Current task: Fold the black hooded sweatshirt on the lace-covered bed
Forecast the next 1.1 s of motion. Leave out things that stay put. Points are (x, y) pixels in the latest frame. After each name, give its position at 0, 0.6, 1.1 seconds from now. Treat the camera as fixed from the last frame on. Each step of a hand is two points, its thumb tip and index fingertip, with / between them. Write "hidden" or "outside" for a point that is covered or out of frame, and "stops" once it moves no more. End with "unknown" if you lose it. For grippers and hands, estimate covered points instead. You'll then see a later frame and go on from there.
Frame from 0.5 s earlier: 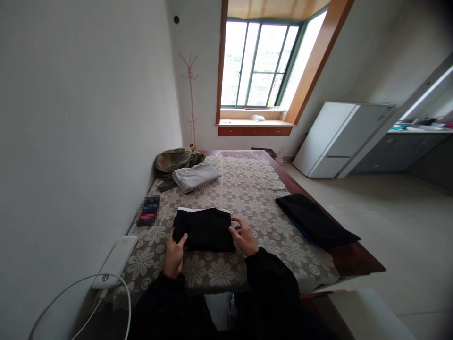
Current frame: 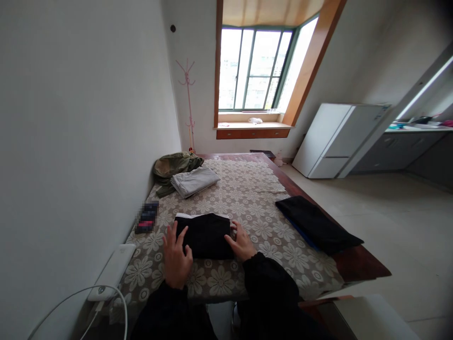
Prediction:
black hooded sweatshirt: (205, 236) (200, 233) (275, 255)
left hand: (187, 246)/(190, 226) (213, 238)/(211, 226) (251, 224)/(260, 226)
right hand: (226, 236)/(230, 223) (231, 233)/(232, 222) (313, 300)/(294, 273)

